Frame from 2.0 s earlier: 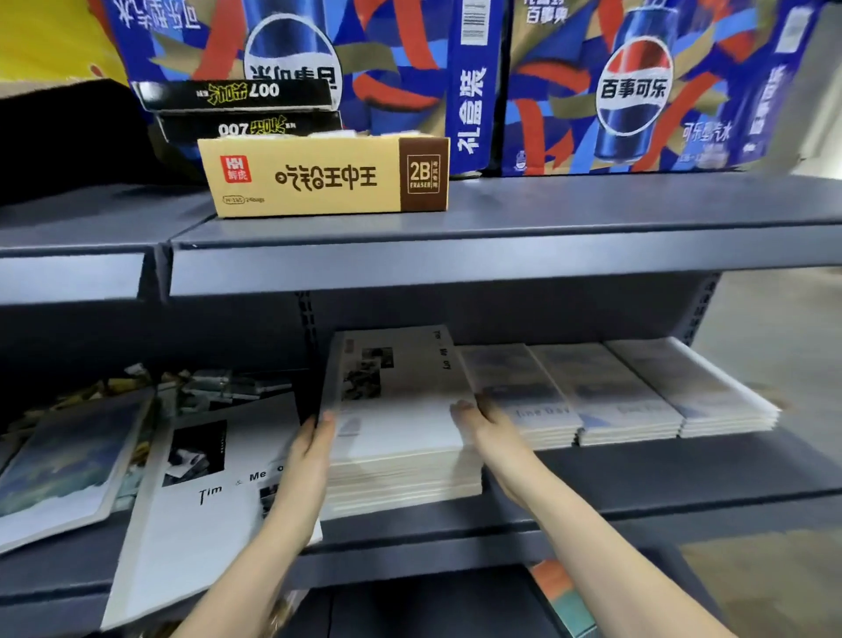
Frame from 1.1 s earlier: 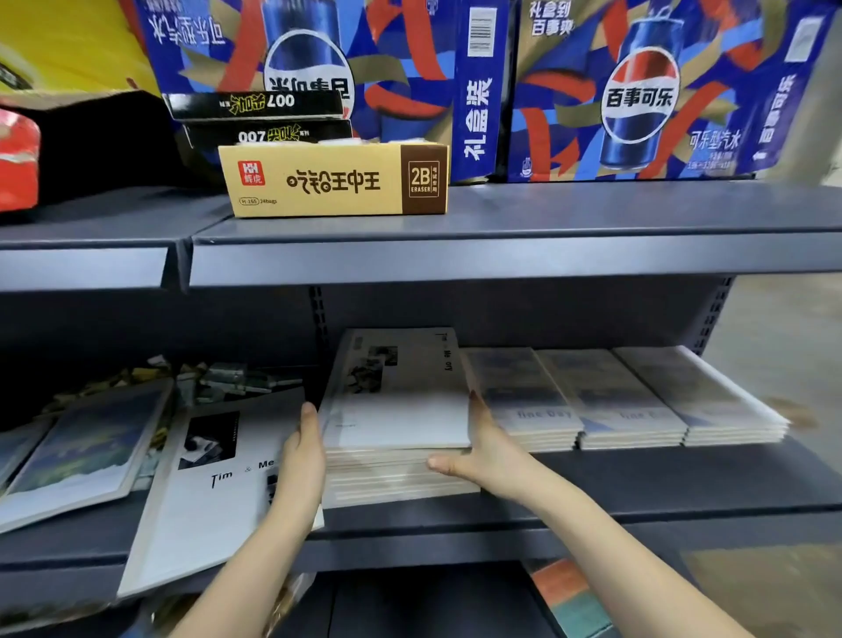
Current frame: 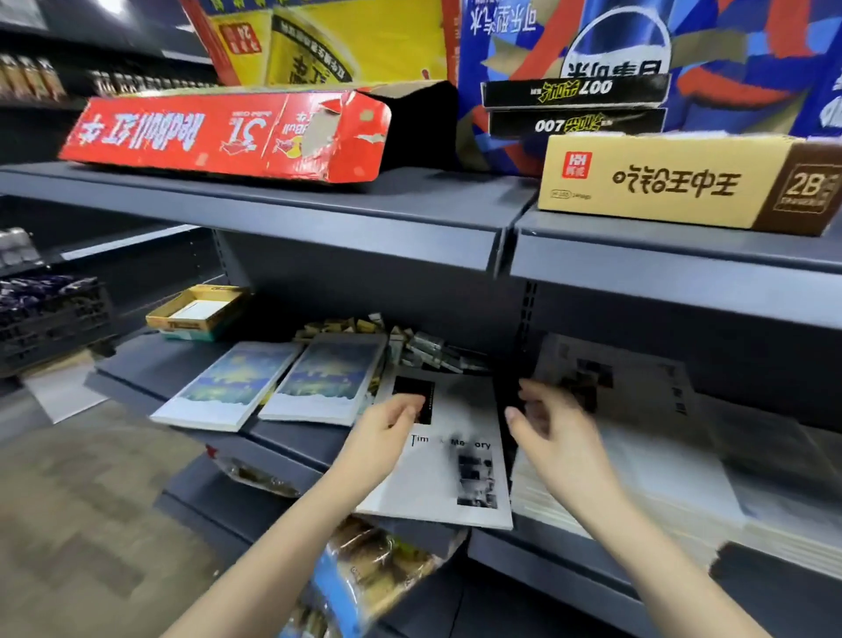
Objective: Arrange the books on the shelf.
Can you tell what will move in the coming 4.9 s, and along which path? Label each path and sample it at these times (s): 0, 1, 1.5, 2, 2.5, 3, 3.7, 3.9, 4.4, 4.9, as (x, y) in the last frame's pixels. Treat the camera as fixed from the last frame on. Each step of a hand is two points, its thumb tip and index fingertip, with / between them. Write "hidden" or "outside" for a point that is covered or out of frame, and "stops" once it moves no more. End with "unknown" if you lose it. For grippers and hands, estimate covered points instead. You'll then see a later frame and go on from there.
blue starry-cover notebook: (328, 376) (333, 373) (361, 375) (578, 412) outside (819, 480) (780, 462) (779, 462) (763, 456) (808, 462)
left hand: (412, 405)/(427, 396) (307, 394)/(288, 391) (329, 399)/(321, 400) (533, 420)/(529, 409) (836, 533)/(827, 493) (824, 548)/(773, 471) (765, 523)/(769, 468) (750, 521)/(766, 469) (749, 512)/(750, 475) (833, 532)/outside
right hand: (507, 407)/(514, 377) (351, 396)/(360, 398) (405, 391)/(403, 376) (652, 452)/(638, 441) outside outside (829, 533)/outside (827, 531)/(835, 484) (822, 531)/(834, 479) outside

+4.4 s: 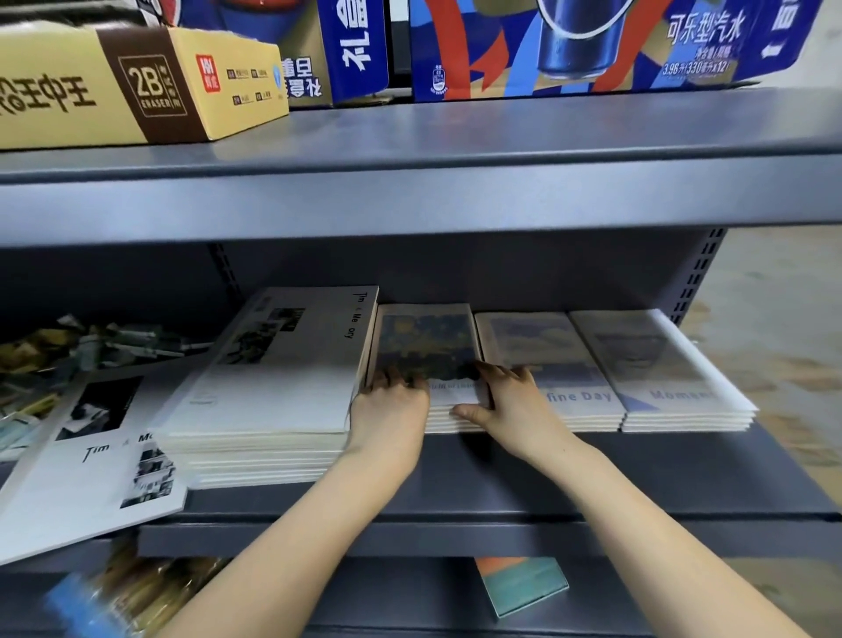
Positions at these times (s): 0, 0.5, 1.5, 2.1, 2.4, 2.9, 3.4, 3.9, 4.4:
blue starry-cover notebook: outside outside outside outside outside outside (157, 364) (417, 356) (537, 371)
left hand: (405, 406)/(411, 373) (401, 409)/(427, 388) outside outside outside outside (38, 425)/(29, 433) (360, 398)/(351, 398) (500, 409)/(494, 396)
right hand: (453, 402)/(471, 355) (442, 379)/(459, 354) outside outside outside outside (167, 400)/(161, 384) (474, 387)/(456, 395) (597, 393)/(580, 399)

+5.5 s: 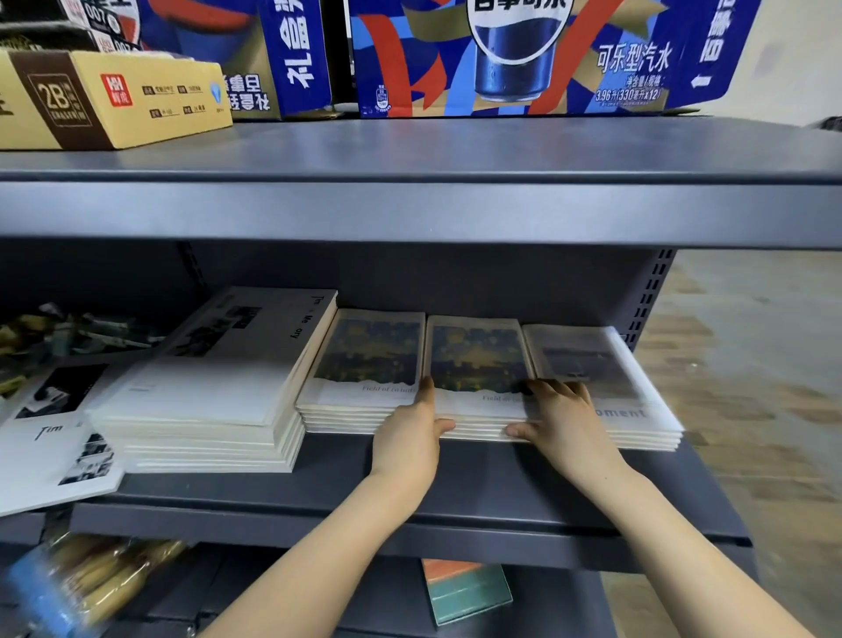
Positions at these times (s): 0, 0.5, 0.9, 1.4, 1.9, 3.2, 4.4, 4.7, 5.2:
white Time & Memory notebook: (53, 431) (53, 431) (53, 431) (53, 431) (53, 431) (53, 431) outside (25, 374) (172, 355)
left hand: (442, 407)/(427, 384) (445, 418)/(443, 394) (468, 403)/(474, 376) (582, 428)/(567, 398) (575, 423)/(565, 394) outside outside outside (38, 373)/(57, 360)
right hand: (503, 423)/(519, 376) (508, 425)/(517, 394) (512, 427)/(523, 392) (595, 433)/(612, 412) (593, 434)/(620, 406) (54, 420)/(82, 408) outside/(17, 380) (41, 380)/(36, 366) (184, 360)/(213, 339)

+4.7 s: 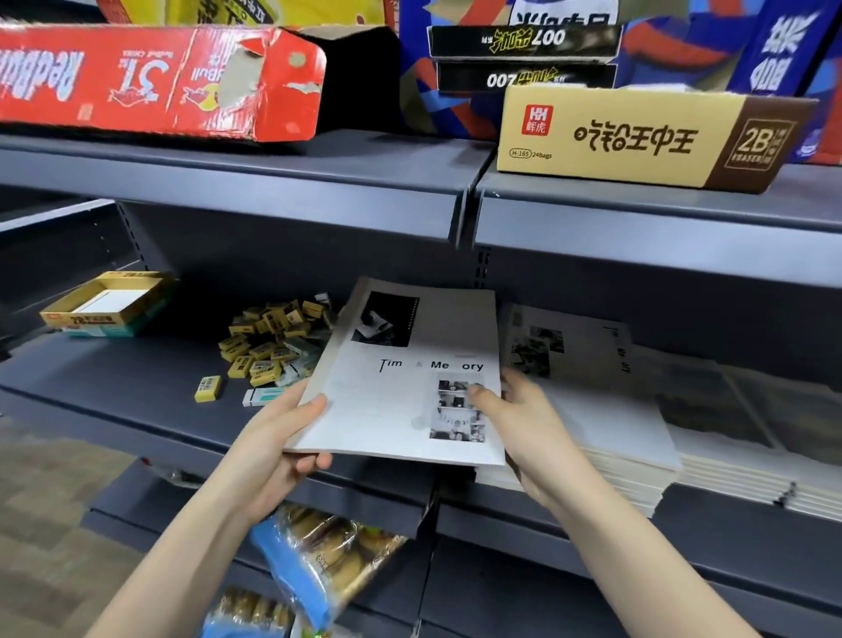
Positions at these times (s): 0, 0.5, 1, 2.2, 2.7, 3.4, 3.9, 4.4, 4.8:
white Time & Memory notebook: (414, 371) (534, 373) (582, 389) (575, 373) stops
tall stack of large white notebooks: (585, 395) (585, 395) (585, 395) (573, 465) (575, 466) (571, 468) (565, 467) stops
left hand: (333, 398)/(350, 380) (467, 378)/(478, 367) (520, 384)/(502, 371) (547, 439)/(516, 356) (550, 439)/(507, 364) (520, 434)/(499, 401) (525, 472)/(489, 403) (525, 466)/(497, 404) (521, 473)/(495, 409)
right hand: (468, 385)/(470, 372) (604, 389)/(605, 368) (667, 408)/(664, 398) (624, 452)/(642, 399) (626, 450)/(650, 401) (663, 468)/(672, 509) (631, 482)/(639, 480) (623, 493)/(636, 484) (620, 490)/(632, 468)

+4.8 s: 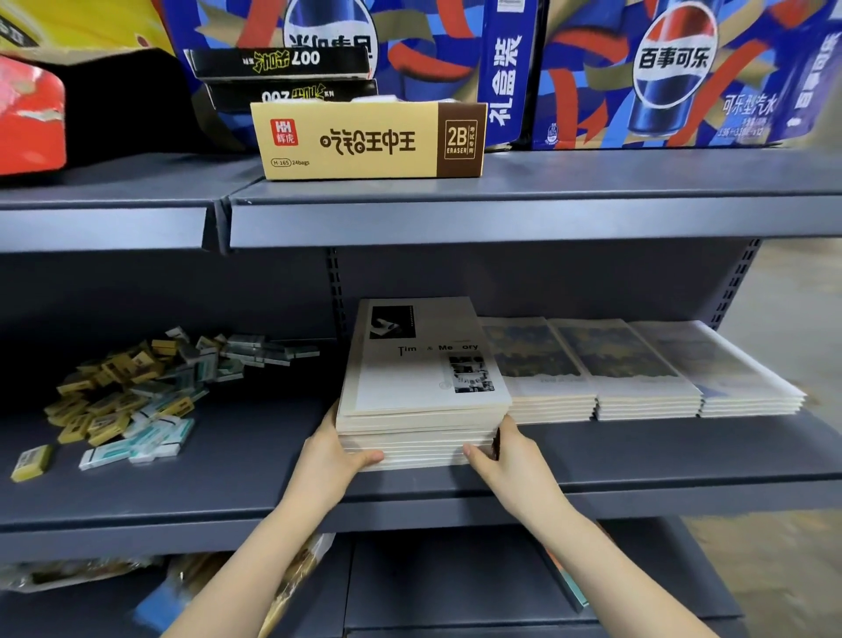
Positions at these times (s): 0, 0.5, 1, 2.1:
left hand: (385, 453)/(357, 402) (368, 416)/(346, 366) (379, 418)/(349, 356) (388, 406)/(358, 356)
right hand: (466, 442)/(476, 421) (480, 404)/(502, 367) (474, 405)/(489, 371) (469, 401)/(495, 377)

